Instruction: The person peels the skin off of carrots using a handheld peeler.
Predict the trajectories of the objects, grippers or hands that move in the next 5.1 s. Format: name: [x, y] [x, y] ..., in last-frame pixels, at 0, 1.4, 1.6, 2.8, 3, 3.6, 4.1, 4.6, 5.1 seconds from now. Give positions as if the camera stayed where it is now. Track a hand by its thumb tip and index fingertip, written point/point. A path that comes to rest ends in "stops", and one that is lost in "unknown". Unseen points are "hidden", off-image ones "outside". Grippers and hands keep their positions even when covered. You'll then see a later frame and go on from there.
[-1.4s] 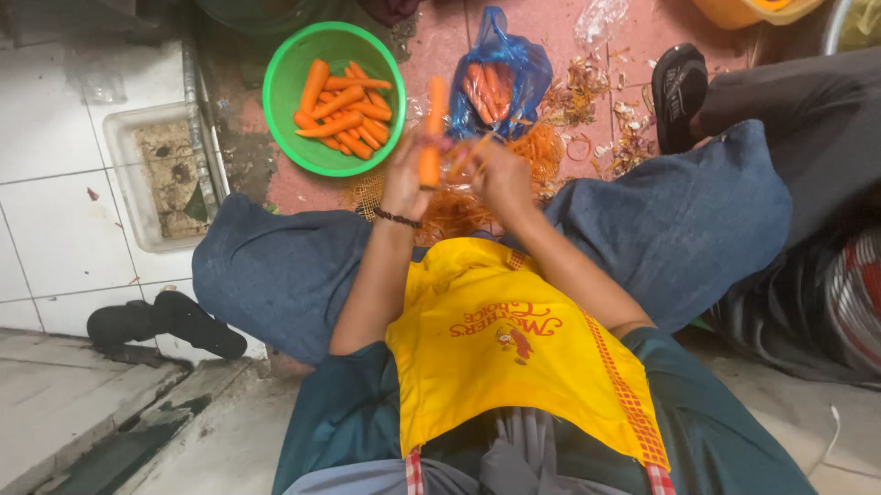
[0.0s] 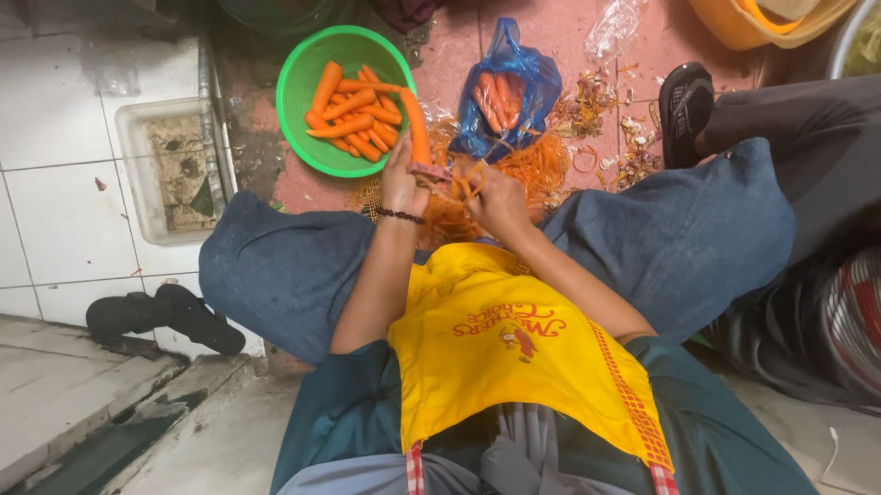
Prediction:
long curved carrot: [417, 128] [430, 141] [416, 135] [463, 158] [463, 162] [322, 143] stops
short tapered carrot: hidden hidden hidden hidden hidden hidden hidden [481, 148] [464, 179]
pink handheld peeler: [438, 173] [466, 142] [440, 173] [501, 110] [505, 113] [503, 140] [496, 148] [529, 128] [506, 143]
clear plastic wrapper: hidden hidden hidden [481, 177] [481, 177] [481, 177] [481, 171] [506, 154] [527, 204]
left hand: [402, 141]/[414, 127] [418, 139]/[438, 136] [404, 139]/[417, 130] [453, 160]/[470, 145] [450, 161]/[468, 145] [452, 152]/[451, 157] [467, 183]/[469, 172] [484, 156]/[475, 140] [462, 196]/[453, 177]
right hand: [466, 189]/[463, 178] [488, 164]/[487, 154] [465, 189]/[466, 180] [522, 138]/[524, 129] [519, 139]/[523, 130] [525, 155]/[523, 154] [497, 157]/[505, 151] [513, 125]/[515, 123] [495, 150]/[501, 142]

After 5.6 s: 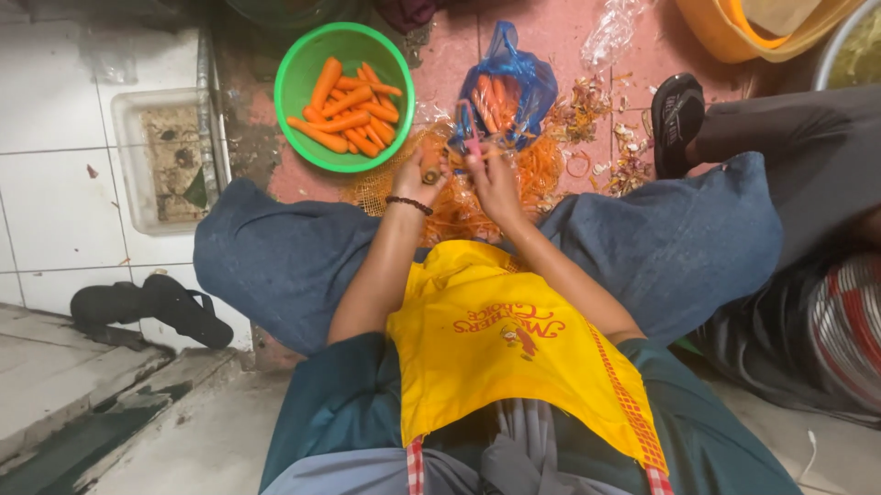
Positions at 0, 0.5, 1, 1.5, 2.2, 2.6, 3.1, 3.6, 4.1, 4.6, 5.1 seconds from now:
short tapered carrot: [431, 155] [424, 151] [429, 142] [452, 157] [423, 141] [443, 150] [435, 141] [415, 144] [438, 147] [443, 153] [424, 140]
pink handheld peeler: [472, 142] [442, 166] [458, 149] [473, 125] [441, 166] [485, 122] [451, 160] [442, 164] [457, 148] [455, 151] [446, 169]
clear plastic wrapper: [509, 166] [491, 152] stops
left hand: [418, 145]/[433, 142] [406, 136]/[413, 150] [419, 130]/[434, 120] [444, 142]/[458, 139] [408, 136]/[422, 130] [431, 142]/[448, 137] [420, 136]/[434, 130] [403, 134]/[425, 133] [425, 139]/[438, 130] [430, 143]/[448, 139] [409, 136]/[430, 131]
right hand: [470, 158]/[469, 153] [448, 180]/[454, 169] [464, 161]/[467, 151] [484, 145]/[489, 139] [451, 179]/[462, 173] [489, 144]/[498, 143] [460, 170]/[469, 167] [450, 182]/[461, 177] [468, 166]/[478, 161] [462, 168]/[474, 162] [459, 192]/[470, 189]

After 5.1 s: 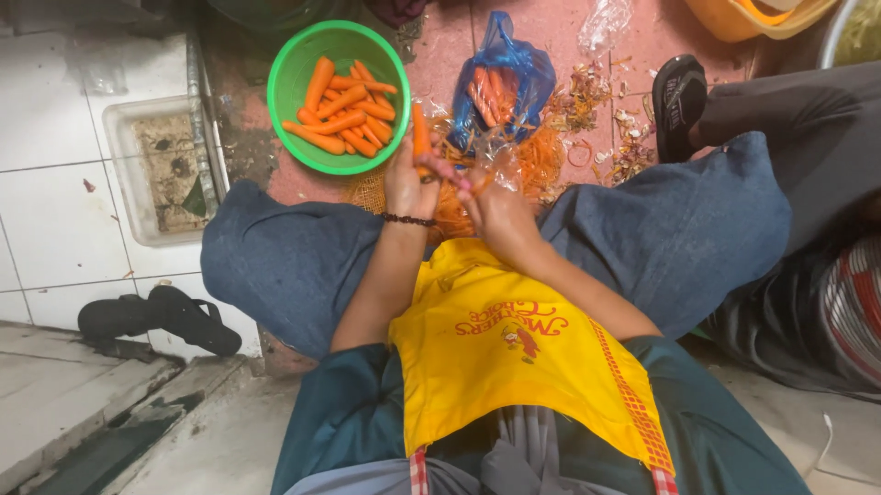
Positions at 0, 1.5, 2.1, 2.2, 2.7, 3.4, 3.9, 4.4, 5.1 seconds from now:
short tapered carrot: [421, 139] [410, 143] [414, 141] [422, 143] [426, 146] [435, 151] [452, 168] [414, 145] [424, 150]
pink handheld peeler: [446, 170] [441, 176] [440, 174] [443, 174] [450, 158] [468, 141] [480, 135] [435, 185] [449, 171]
left hand: [405, 136]/[426, 129] [397, 145]/[406, 126] [400, 141]/[411, 126] [406, 141]/[417, 122] [411, 138]/[430, 130] [423, 143]/[439, 128] [440, 152]/[454, 141] [399, 142]/[409, 126] [408, 144]/[427, 134]
right hand: [460, 193]/[471, 189] [459, 200]/[471, 198] [459, 196]/[470, 191] [464, 190]/[471, 181] [471, 185]/[481, 183] [488, 162]/[489, 161] [492, 154]/[491, 151] [457, 201]/[460, 184] [467, 190]/[471, 187]

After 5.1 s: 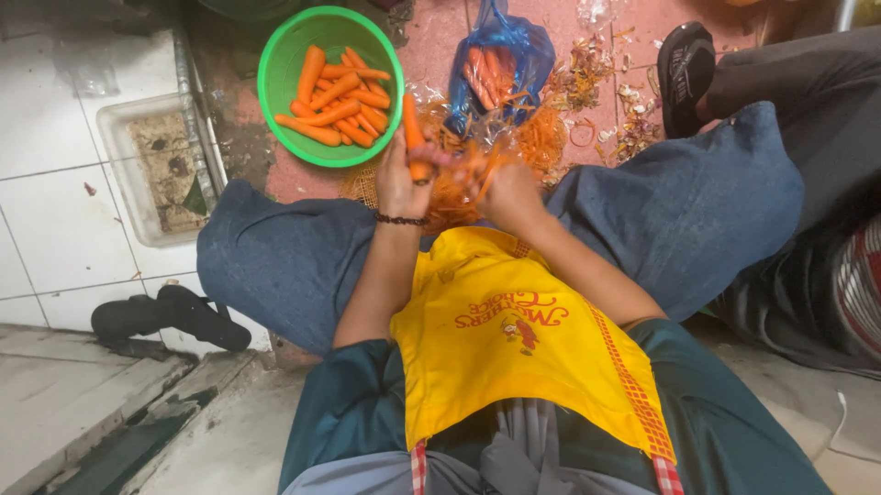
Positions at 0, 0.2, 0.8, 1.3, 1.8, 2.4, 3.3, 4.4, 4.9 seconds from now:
short tapered carrot: [414, 138] [407, 133] [454, 154] [413, 135] [420, 136] [441, 161] [440, 152] [360, 92] [360, 92]
pink handheld peeler: [440, 158] [426, 173] [485, 89] [433, 161] [430, 172] [479, 113] [477, 115] hidden [492, 142]
clear bag of carrots: [489, 77] [489, 77] [489, 77] [489, 77] [489, 77] [489, 77] [489, 77] [486, 71] [468, 100]
left hand: [398, 131]/[417, 120] [392, 130]/[407, 118] [442, 145]/[457, 126] [401, 131]/[410, 116] [405, 130]/[419, 110] [439, 155]/[448, 131] [443, 165]/[447, 135] [496, 88]/[497, 69] [441, 80]/[434, 82]
right hand: [460, 177]/[464, 174] [453, 190]/[457, 182] [503, 125]/[506, 123] [458, 179]/[463, 171] [461, 187]/[466, 179] [497, 138]/[498, 124] [492, 139]/[510, 156] [493, 195]/[492, 192] [508, 158]/[511, 162]

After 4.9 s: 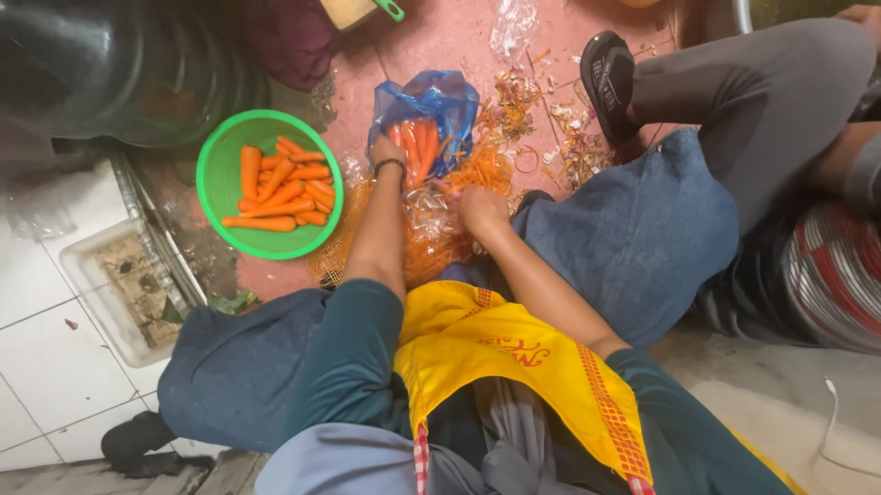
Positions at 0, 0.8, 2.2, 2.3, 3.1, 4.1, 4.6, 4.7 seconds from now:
pink handheld peeler: [445, 188] [434, 182] [418, 183] [422, 175] [413, 157] [438, 158] [420, 175] [420, 178]
blue plastic bag: [428, 117] [432, 112] [410, 132] stops
clear bag of carrots: [416, 147] [417, 148] [408, 197] [409, 196] [406, 217] [416, 201] [416, 182] [411, 181]
left hand: [387, 130]/[381, 132] [410, 136]/[392, 141] [396, 169]/[396, 174] [400, 167]/[398, 166] [407, 193]/[387, 165] [430, 199]/[413, 183] [416, 184]/[419, 171] [404, 186]/[397, 163]
right hand: [464, 202]/[468, 203] [436, 188]/[435, 179] [410, 193]/[409, 188] [413, 189]/[411, 185] [410, 190]/[418, 161] [417, 187]/[434, 162] [417, 203]/[422, 184] [419, 204]/[426, 188]

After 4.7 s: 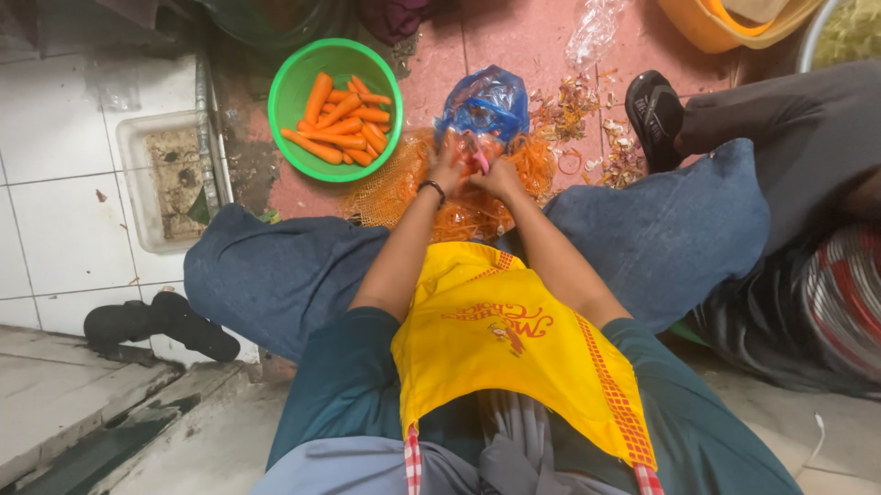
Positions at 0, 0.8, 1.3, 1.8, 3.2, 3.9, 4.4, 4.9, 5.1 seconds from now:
long thick carrot: hidden [418, 175] [434, 170] [422, 155] [455, 171] [438, 155] [436, 152] [446, 157] [460, 165]
pink handheld peeler: [479, 154] [430, 180] [444, 161] [437, 181] [472, 125] [451, 152] [460, 146] [466, 137] [496, 108]
clear bag of carrots: [474, 151] [454, 146] stops
left hand: [460, 161]/[459, 140] [404, 156]/[411, 170] [420, 160]/[432, 163] [407, 156]/[424, 159] [439, 165]/[453, 153] [428, 157]/[442, 148] [425, 153]/[443, 147] [432, 160]/[447, 153] [443, 165]/[463, 154]
right hand: [472, 176]/[481, 166] [440, 197]/[445, 187] [459, 179]/[464, 177] [448, 194]/[453, 188] [482, 143]/[487, 141] [465, 162]/[470, 158] [474, 162]/[483, 165] [471, 157]/[479, 155] [505, 130]/[509, 127]

